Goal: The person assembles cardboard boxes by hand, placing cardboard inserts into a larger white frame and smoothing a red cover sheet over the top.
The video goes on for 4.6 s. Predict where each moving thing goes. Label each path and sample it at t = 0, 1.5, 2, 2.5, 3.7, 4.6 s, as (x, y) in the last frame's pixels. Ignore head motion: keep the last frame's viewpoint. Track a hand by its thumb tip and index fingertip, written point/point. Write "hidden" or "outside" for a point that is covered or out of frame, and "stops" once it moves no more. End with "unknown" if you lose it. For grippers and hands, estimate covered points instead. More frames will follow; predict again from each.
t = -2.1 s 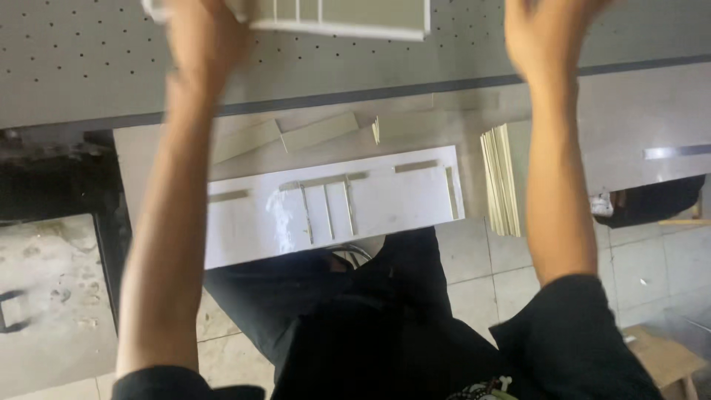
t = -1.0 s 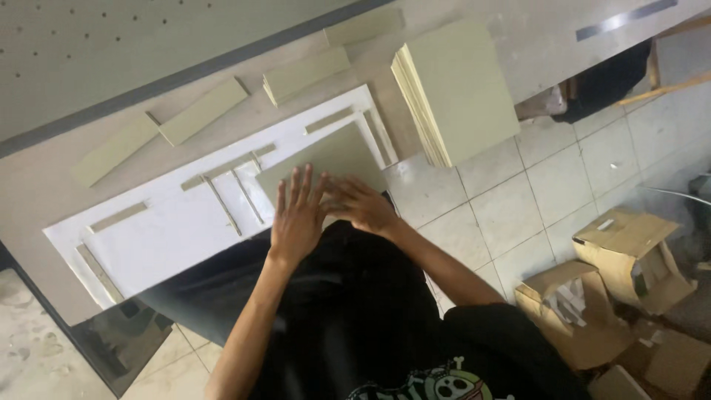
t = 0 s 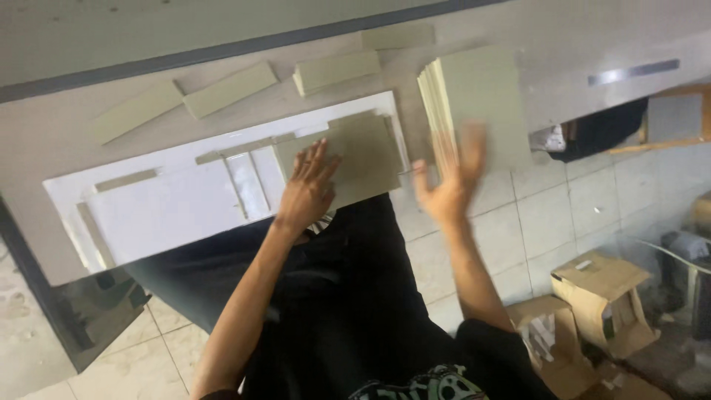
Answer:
grey cardboard panel: (484, 108) (186, 223) (163, 222) stops
left hand: (332, 190)/(341, 160) (217, 230)/(187, 203) (185, 225)/(156, 199) (211, 219)/(145, 197) (274, 231)/(250, 188) (257, 209)/(243, 179)
right hand: (414, 172)/(436, 142) (248, 251)/(219, 257) (241, 273)/(190, 234) (255, 120)/(247, 88) (258, 125)/(239, 79) (265, 206)/(271, 183)

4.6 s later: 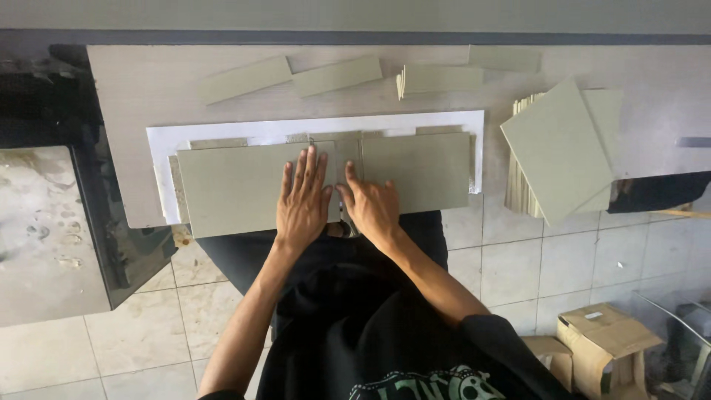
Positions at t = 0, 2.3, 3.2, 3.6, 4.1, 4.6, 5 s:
red cover sheet: hidden (351, 161) (335, 184) stops
left hand: (333, 193)/(327, 161) (101, 156)/(120, 124) (176, 193)/(189, 162) (183, 193)/(192, 160) (194, 186)/(189, 168) (229, 188)/(184, 158) (335, 190)/(337, 156)
right hand: (340, 192)/(349, 170) (532, 139)/(595, 131) (482, 163)/(477, 161) (481, 160)/(478, 157) (475, 164)/(470, 147) (471, 161)/(466, 144) (368, 178)/(379, 148)

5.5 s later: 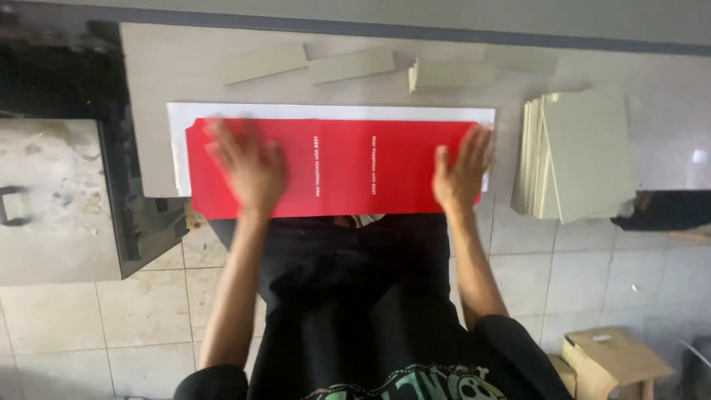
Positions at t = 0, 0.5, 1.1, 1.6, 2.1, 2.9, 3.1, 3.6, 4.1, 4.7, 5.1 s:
red cover sheet: (342, 167) (340, 167) (340, 167) (347, 149) outside stops
grey cardboard panel: (589, 153) (589, 153) (589, 153) (589, 153) (589, 153) (465, 181) (420, 172) (418, 167) (426, 167) stops
grey cardboard panel: hidden hidden hidden hidden hidden (595, 157) (595, 157) (595, 157) (597, 152) (284, 179) (263, 168)
left hand: (283, 152)/(267, 129) (344, 158)/(347, 128) (320, 161)/(309, 124) (257, 176)/(261, 165) (356, 42)/outside (445, 251)/(473, 192) (400, 226)/(426, 169) (390, 219)/(407, 162) (421, 184)/(411, 143) (300, 197)/(284, 163) (269, 187)/(261, 154)
right hand: (433, 156)/(463, 133) (347, 268)/(346, 225) (341, 282)/(330, 246) (460, 184)/(454, 167) unknown

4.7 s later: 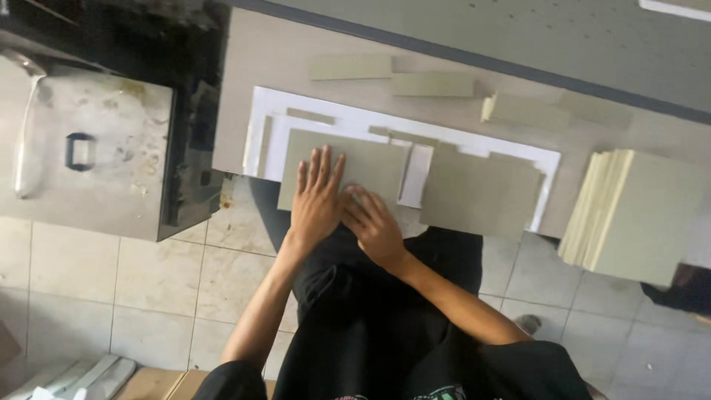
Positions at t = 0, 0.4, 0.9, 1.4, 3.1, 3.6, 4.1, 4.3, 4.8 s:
grey cardboard panel: (342, 176) (322, 162) (317, 165) (317, 165) (317, 165) (317, 165) (317, 165) hidden hidden
red cover sheet: hidden hidden hidden hidden hidden (382, 5) (391, 83) (424, 167) (395, 186)
left hand: (353, 196)/(347, 161) (324, 180)/(326, 148) (341, 168)/(330, 126) (397, 192)/(399, 160) unknown
right hand: (359, 222)/(340, 213) (338, 213)/(322, 198) (439, 115)/(447, 87) (390, 195)/(395, 178) (418, 196)/(418, 170) (412, 184)/(430, 155) (596, 191)/(667, 190) (583, 202)/(632, 208) (525, 217)/(529, 204)

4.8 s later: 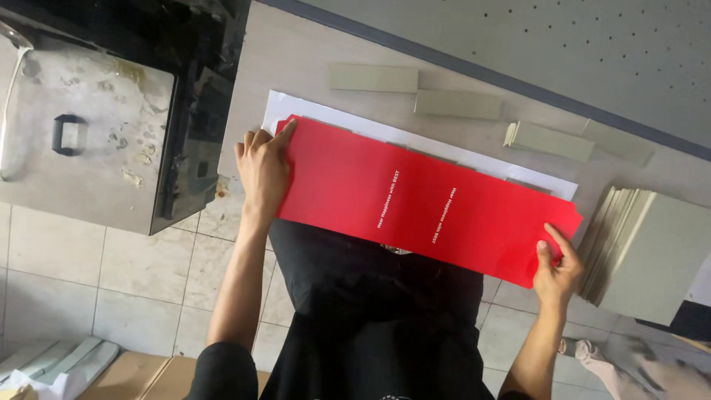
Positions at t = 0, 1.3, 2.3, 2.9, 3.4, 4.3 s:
red cover sheet: (417, 206) (418, 201) (417, 195) (425, 192) (608, 9) (608, 9)
grey cardboard panel: (661, 256) (661, 256) (661, 256) (661, 256) (661, 256) (472, 221)
left hand: (269, 161)/(292, 127) (294, 154)/(282, 115) (401, 171)/(414, 145) (331, 204)/(352, 189) (491, 26)/outside (490, 268)/(520, 242)
right hand: (544, 246)/(549, 233) (531, 233)/(548, 210) (386, 274)/(384, 244) (507, 247)/(505, 231) unknown

